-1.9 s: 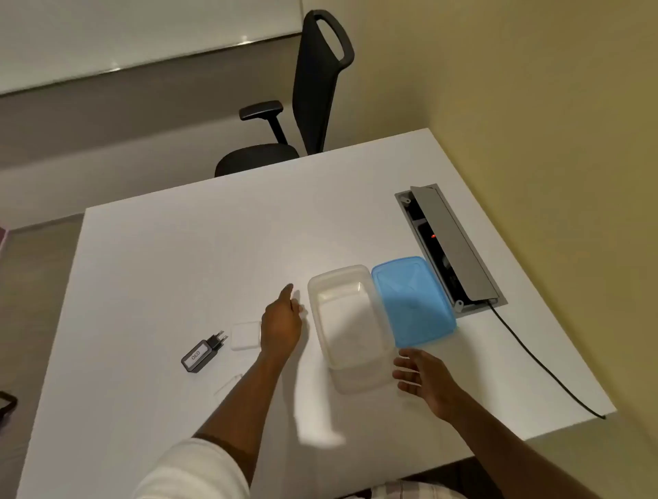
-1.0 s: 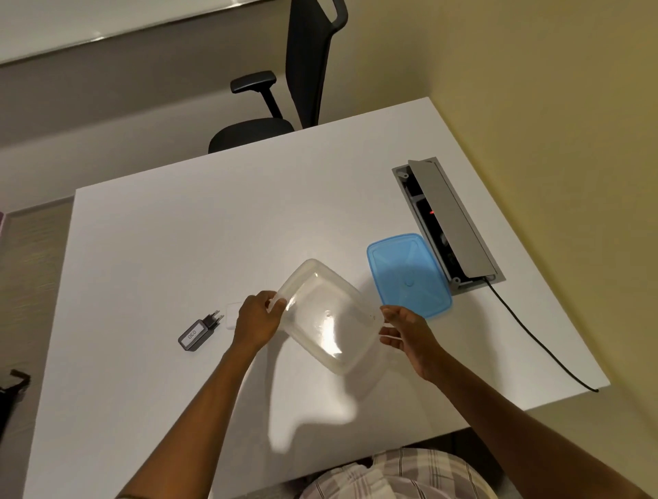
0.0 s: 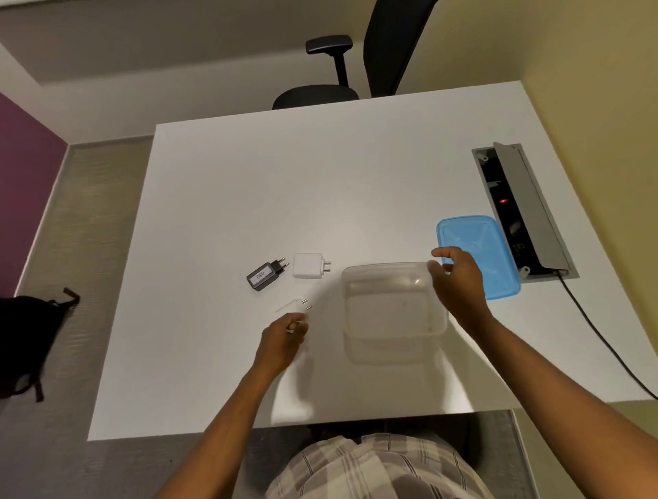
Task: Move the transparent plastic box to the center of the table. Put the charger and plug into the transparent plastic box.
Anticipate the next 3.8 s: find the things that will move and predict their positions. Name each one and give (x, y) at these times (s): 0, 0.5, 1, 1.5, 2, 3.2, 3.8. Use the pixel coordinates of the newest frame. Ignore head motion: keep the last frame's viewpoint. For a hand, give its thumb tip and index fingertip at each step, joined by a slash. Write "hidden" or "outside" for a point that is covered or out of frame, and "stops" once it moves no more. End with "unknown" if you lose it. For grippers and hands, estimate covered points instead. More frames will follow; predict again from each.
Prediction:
small white plug adapter: (291, 310) (284, 316) (280, 330) (341, 308) (354, 307) (350, 300) (350, 300)
left hand: (295, 329)/(302, 326) (257, 347)/(257, 331) (257, 357)/(255, 330) (297, 373)/(271, 320) (297, 375)/(271, 318) (268, 361)/(246, 325) (262, 363)/(241, 326)
right hand: (427, 266)/(428, 255) (280, 318)/(300, 293) (281, 340)/(278, 321) (336, 325)/(341, 294) (356, 323)/(355, 293) (272, 298)/(282, 282) (247, 293)/(256, 273)

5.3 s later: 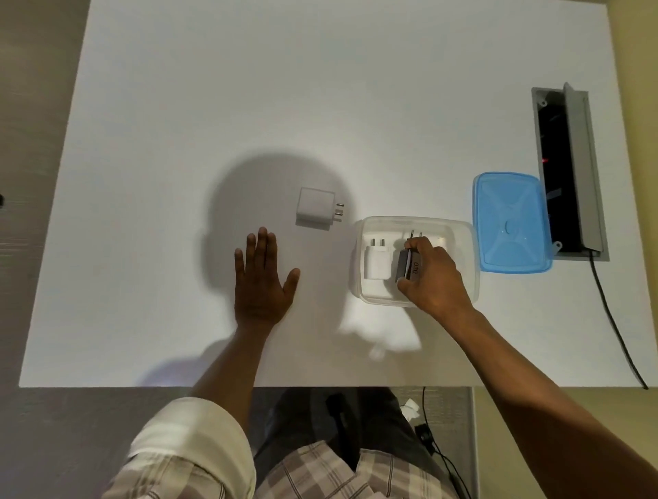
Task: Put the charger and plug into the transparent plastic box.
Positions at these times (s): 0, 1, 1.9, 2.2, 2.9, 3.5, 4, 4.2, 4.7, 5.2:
black charger with label: (408, 263) (393, 261) stops
large white charger: (317, 207) (317, 207) (308, 193) (295, 189) (308, 190) (347, 187) (422, 252) (416, 256) stops
right hand: (398, 282)/(405, 246) (405, 271)/(404, 236) (302, 212)/(306, 183) (291, 207)/(301, 187) (298, 207)/(301, 173) (341, 214)/(356, 165) (408, 272)/(425, 230) (404, 276)/(416, 236) (405, 278)/(414, 240) (409, 262)/(421, 236)

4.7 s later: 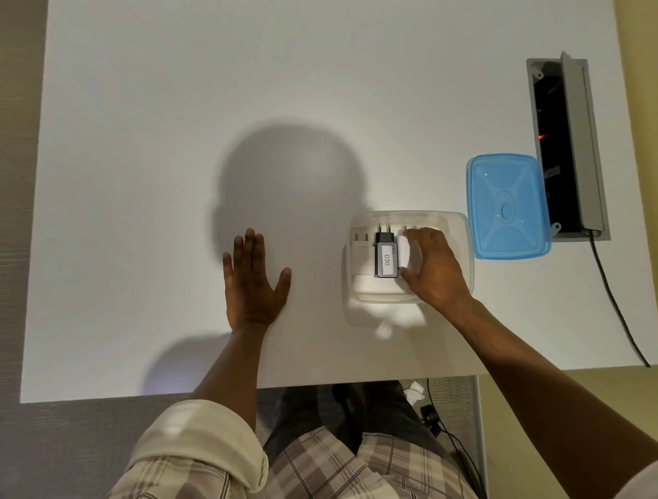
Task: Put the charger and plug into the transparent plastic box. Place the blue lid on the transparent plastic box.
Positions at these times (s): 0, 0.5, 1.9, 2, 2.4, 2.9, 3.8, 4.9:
blue plastic lid: (508, 207) (508, 207) (508, 207) (508, 207) (512, 213) (516, 212) (504, 182) (420, 258)
large white charger: (409, 252) (406, 253) (422, 256) (422, 256) (422, 256) (422, 256) (422, 256) hidden
left hand: (283, 268)/(254, 236) (281, 263)/(254, 233) (479, 178)/(465, 173) (485, 175)/(468, 166) (503, 174)/(475, 156) (515, 169)/(477, 173) (446, 142)/(438, 148) (385, 283)/(380, 238)
right hand: (399, 273)/(407, 233) (402, 257)/(413, 229) (544, 268)/(541, 265) (541, 268)/(536, 267) (553, 257)/(546, 261) (557, 248)/(550, 253) (576, 219)/(559, 226) (462, 303)/(474, 281)

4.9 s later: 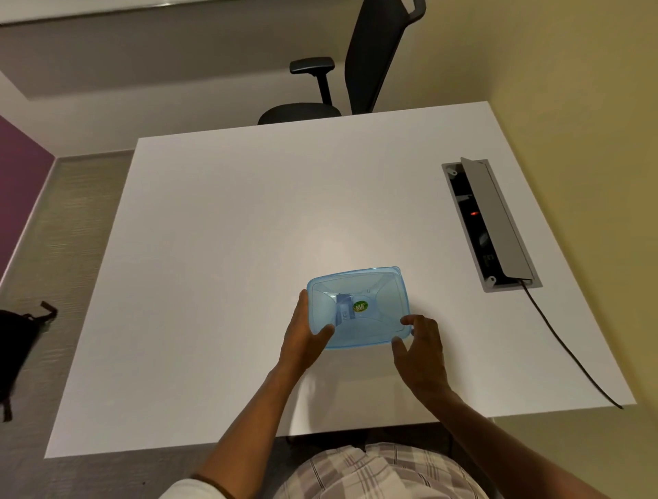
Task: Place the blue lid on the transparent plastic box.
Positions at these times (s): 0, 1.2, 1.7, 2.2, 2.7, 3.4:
left hand: (330, 327)/(323, 292) (332, 299)/(302, 279) (341, 304)/(311, 277) (347, 312)/(326, 280) (352, 307)/(331, 276) (347, 298)/(325, 269)
right hand: (396, 341)/(403, 322) (401, 310)/(412, 295) (404, 303)/(410, 288) (398, 308)/(407, 291) (387, 302)/(398, 275) (375, 291)/(383, 263)

